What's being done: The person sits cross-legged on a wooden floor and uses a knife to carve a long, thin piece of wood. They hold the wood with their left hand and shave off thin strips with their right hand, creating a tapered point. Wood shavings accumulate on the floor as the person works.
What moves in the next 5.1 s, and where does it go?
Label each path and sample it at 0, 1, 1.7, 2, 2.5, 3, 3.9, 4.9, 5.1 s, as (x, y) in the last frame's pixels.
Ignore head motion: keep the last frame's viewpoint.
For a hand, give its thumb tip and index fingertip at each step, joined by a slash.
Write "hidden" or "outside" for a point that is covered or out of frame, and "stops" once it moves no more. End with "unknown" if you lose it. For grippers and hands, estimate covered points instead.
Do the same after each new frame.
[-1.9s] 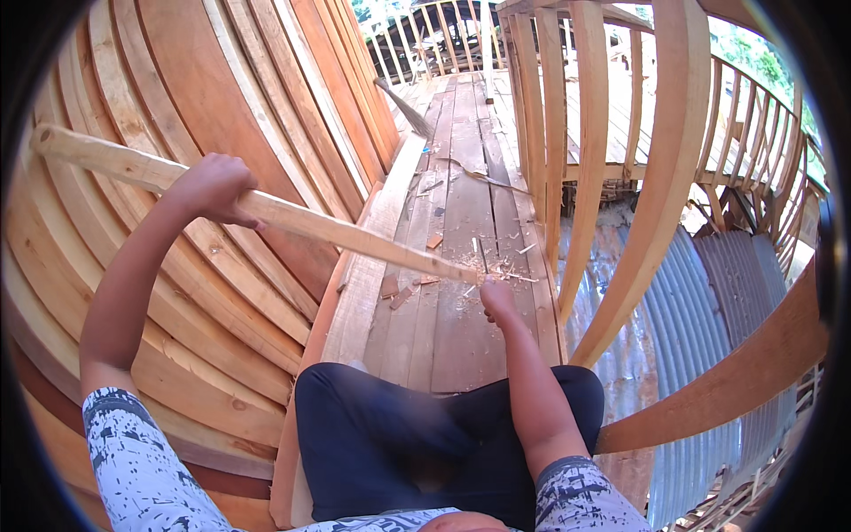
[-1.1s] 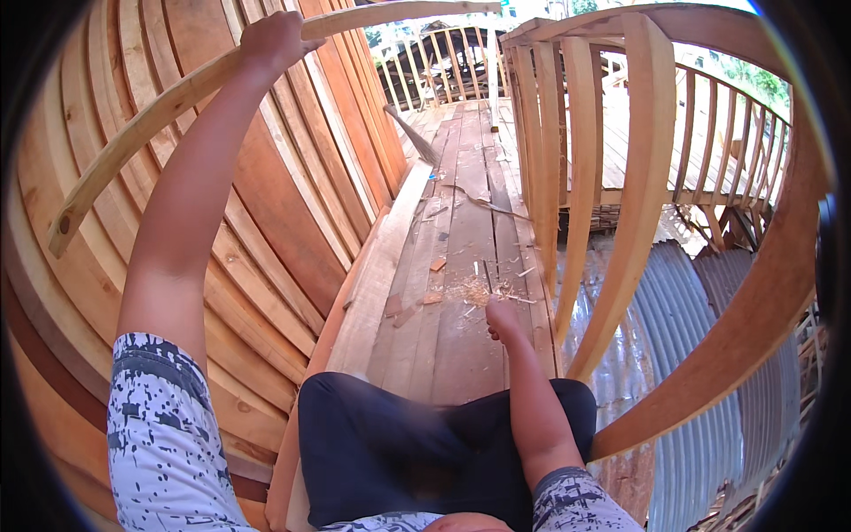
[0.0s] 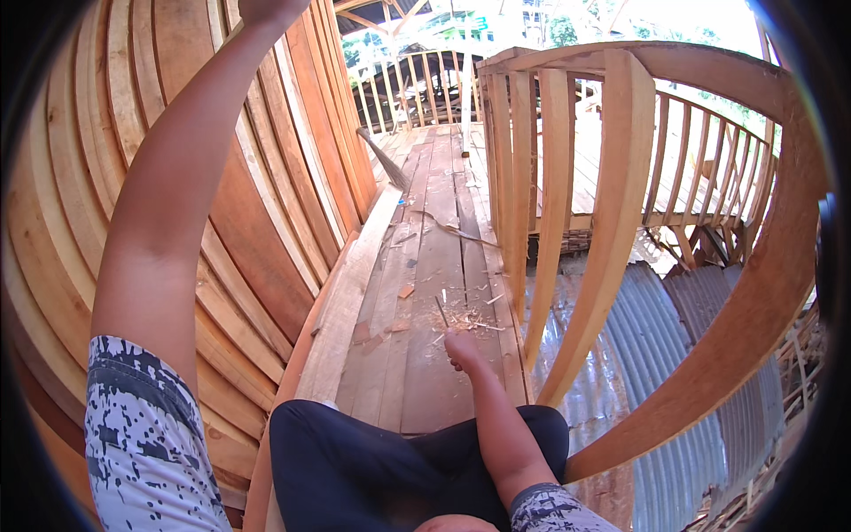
long tapered wooden stick: hidden (334, 168) (297, 243) (249, 286) (251, 301) (285, 313) (316, 319) (322, 319) (312, 313)
thin-bladed knife: (444, 319) (439, 322) (442, 331) (449, 335) (431, 323) (404, 326) (398, 339) (410, 339) (394, 340)
left hand: outside (347, 209)/(338, 214) (297, 231)/(310, 254) (261, 291)/(288, 294) (282, 301)/(290, 309) (331, 308)/(335, 317) (323, 325)/(321, 330) (330, 328)/(327, 329) (323, 318)/(323, 321)
right hand: (449, 330)/(449, 346) (443, 333)/(447, 350) (445, 341)/(449, 359) (449, 341)/(457, 359) (433, 334)/(441, 344) (409, 341)/(415, 352) (409, 341)/(416, 357) (416, 342)/(421, 358) (410, 344)/(414, 360)

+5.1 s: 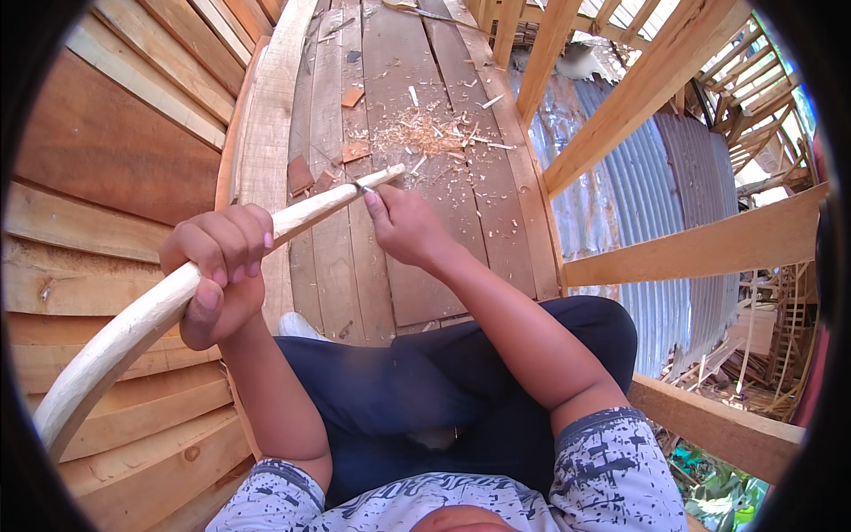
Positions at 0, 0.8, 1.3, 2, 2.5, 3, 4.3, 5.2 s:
long tapered wooden stick: (186, 282) (182, 283) (130, 297) (107, 318) (109, 314) (118, 321) (126, 314) (115, 317)
thin-bladed knife: (358, 186) (414, 194) (372, 214) (332, 208) (359, 210) (390, 217) (387, 214) (360, 216)
left hand: (213, 290)/(218, 275) (192, 313)/(199, 287) (135, 324)/(165, 290) (167, 315)/(200, 297) (167, 312)/(193, 297) (180, 325)/(206, 308) (182, 324)/(202, 309) (180, 313)/(190, 307)
right hand: (387, 192)/(395, 211) (408, 200)/(417, 214) (378, 214)/(392, 230) (365, 224)/(378, 235) (381, 220)/(392, 228) (394, 218)/(406, 229) (393, 222)/(401, 230) (371, 215)/(385, 225)

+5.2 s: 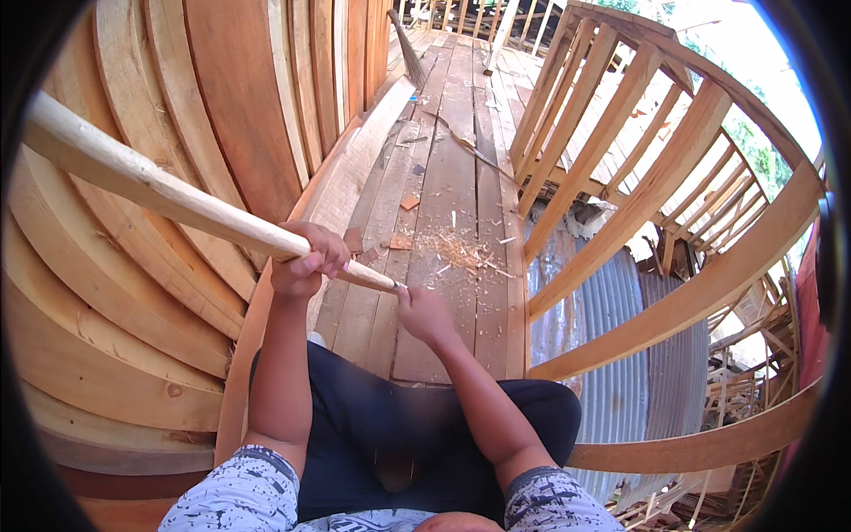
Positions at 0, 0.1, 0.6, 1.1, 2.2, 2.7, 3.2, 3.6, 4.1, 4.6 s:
long tapered wooden stick: (253, 233) (257, 238) (261, 222) (246, 197) (287, 247) (295, 246) (294, 238) (287, 229) (280, 227) (282, 234)
left hand: (318, 260)/(316, 264) (325, 268)/(323, 271) (330, 257)/(329, 261) (319, 251)/(323, 254) (299, 271)/(301, 265) (299, 278)/(300, 269) (305, 254)/(304, 255) (298, 234)/(302, 239) (305, 238)/(307, 245) (331, 254)/(332, 257)
right hand: (405, 287)/(408, 300) (414, 293)/(418, 305) (407, 289)/(412, 303) (399, 288)/(404, 300) (409, 293)/(413, 311) (412, 297)/(417, 316) (405, 290)/(407, 309) (412, 290)/(417, 308) (406, 285)/(410, 305) (409, 287)/(409, 299)

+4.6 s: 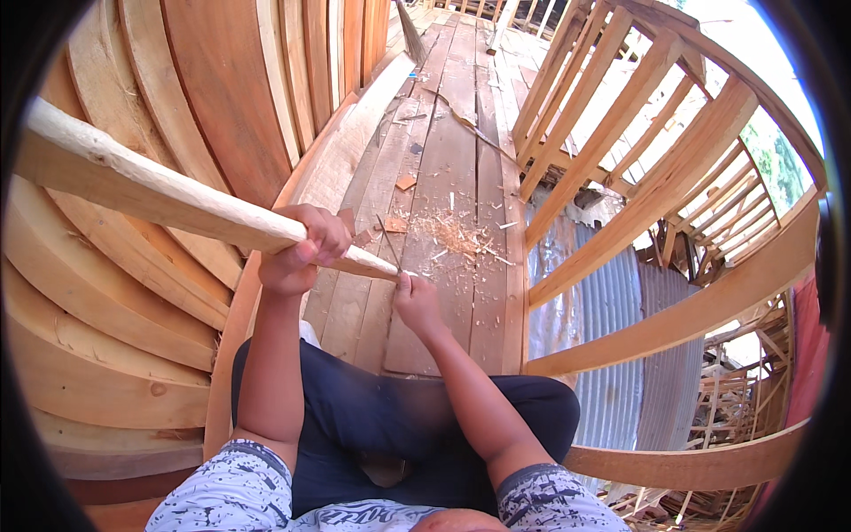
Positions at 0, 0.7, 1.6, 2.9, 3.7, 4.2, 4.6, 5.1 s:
long tapered wooden stick: (253, 225) (259, 233) (252, 213) (260, 221) (287, 201) (303, 218) (298, 216) (307, 214)
thin-bladed knife: (398, 261) (409, 276) (417, 284) (413, 257) (388, 245) (415, 259) (399, 250) (400, 239)
left hand: (307, 247)/(310, 249) (329, 270)/(326, 267) (300, 252)/(307, 254) (349, 234)/(348, 241) (302, 193)/(304, 205) (304, 226)/(306, 225) (302, 217)/(303, 218) (309, 209)/(303, 213)
right hand: (400, 274)/(400, 286) (408, 280)/(413, 296) (414, 285)/(421, 304) (422, 264)/(422, 277) (412, 260)/(409, 277) (421, 265)/(418, 281) (409, 255)/(405, 273) (408, 250)/(406, 266)

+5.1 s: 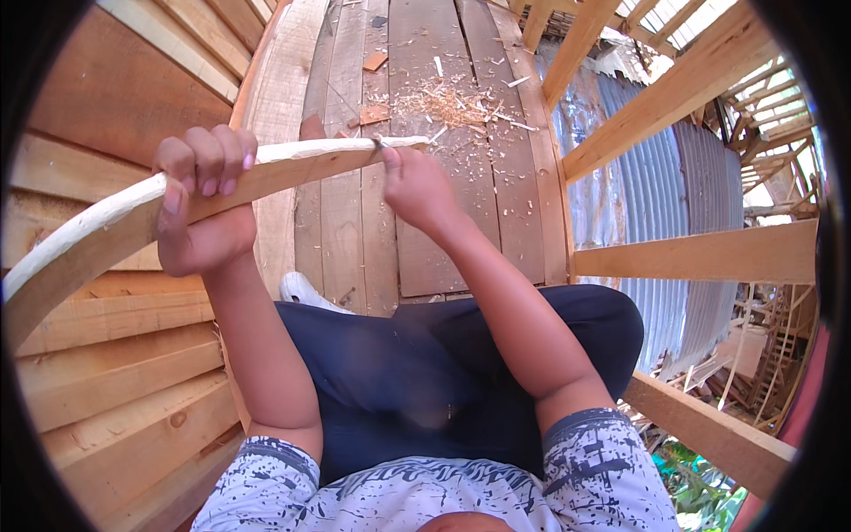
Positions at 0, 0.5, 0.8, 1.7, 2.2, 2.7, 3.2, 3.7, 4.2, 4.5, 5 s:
long tapered wooden stick: (179, 197) (160, 209) (153, 211) (148, 228) (163, 208) (170, 237) (154, 240) (148, 236) (155, 222) (153, 227) (158, 214)
thin-bladed knife: (374, 137) (379, 145) (372, 136) (361, 103) (403, 143) (434, 157) (386, 118) (348, 145) (366, 137) (352, 142) (374, 133)
left hand: (169, 197)/(183, 193) (173, 198)/(192, 193) (178, 174)/(197, 180) (182, 202)/(200, 208) (196, 187)/(210, 195) (207, 247)/(219, 235) (199, 225)/(209, 222) (195, 214)/(206, 215) (187, 202)/(199, 205) (182, 209)/(194, 211) (190, 190)/(201, 194)
right hand: (387, 149)/(392, 168) (386, 154)/(392, 173) (386, 153)/(393, 170) (380, 128)/(397, 163) (412, 151)/(420, 173) (439, 157)/(450, 174) (403, 138)/(417, 164) (363, 158)/(377, 180) (383, 152)/(391, 175) (368, 150)/(380, 175) (389, 150)/(398, 172)

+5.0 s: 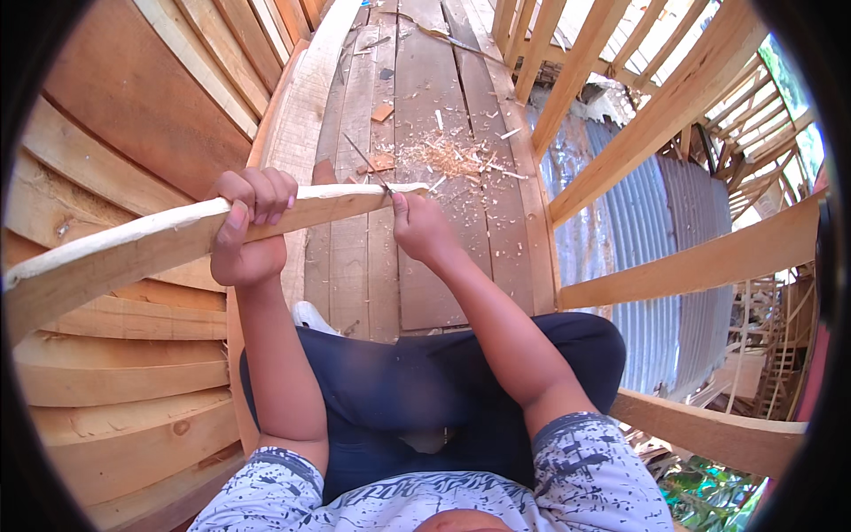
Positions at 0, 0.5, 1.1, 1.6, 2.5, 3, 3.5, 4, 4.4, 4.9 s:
long tapered wooden stick: (206, 226) (196, 235) (201, 225) (203, 232) (217, 234) (229, 230) (224, 226) (222, 204) stops
thin-bladed knife: (380, 181) (381, 186) (416, 200) (396, 200) (420, 207) (454, 215) (417, 204) (413, 191) (412, 196) (438, 202)
left hand: (239, 210)/(243, 216) (243, 215)/(252, 221) (284, 201)/(288, 215) (256, 206)/(259, 217) (270, 233)/(270, 240) (276, 243)/(276, 244) (275, 225)/(279, 235) (266, 187)/(282, 195) (270, 191)/(277, 201) (268, 193)/(273, 201)
right hand: (393, 196)/(400, 216) (392, 197)/(398, 213) (426, 214)/(431, 235) (412, 195)/(417, 218) (434, 207)/(440, 220) (464, 214)/(467, 238) (438, 202)/(441, 228) (437, 196)/(433, 219) (433, 191)/(434, 219) (447, 195)/(445, 224)

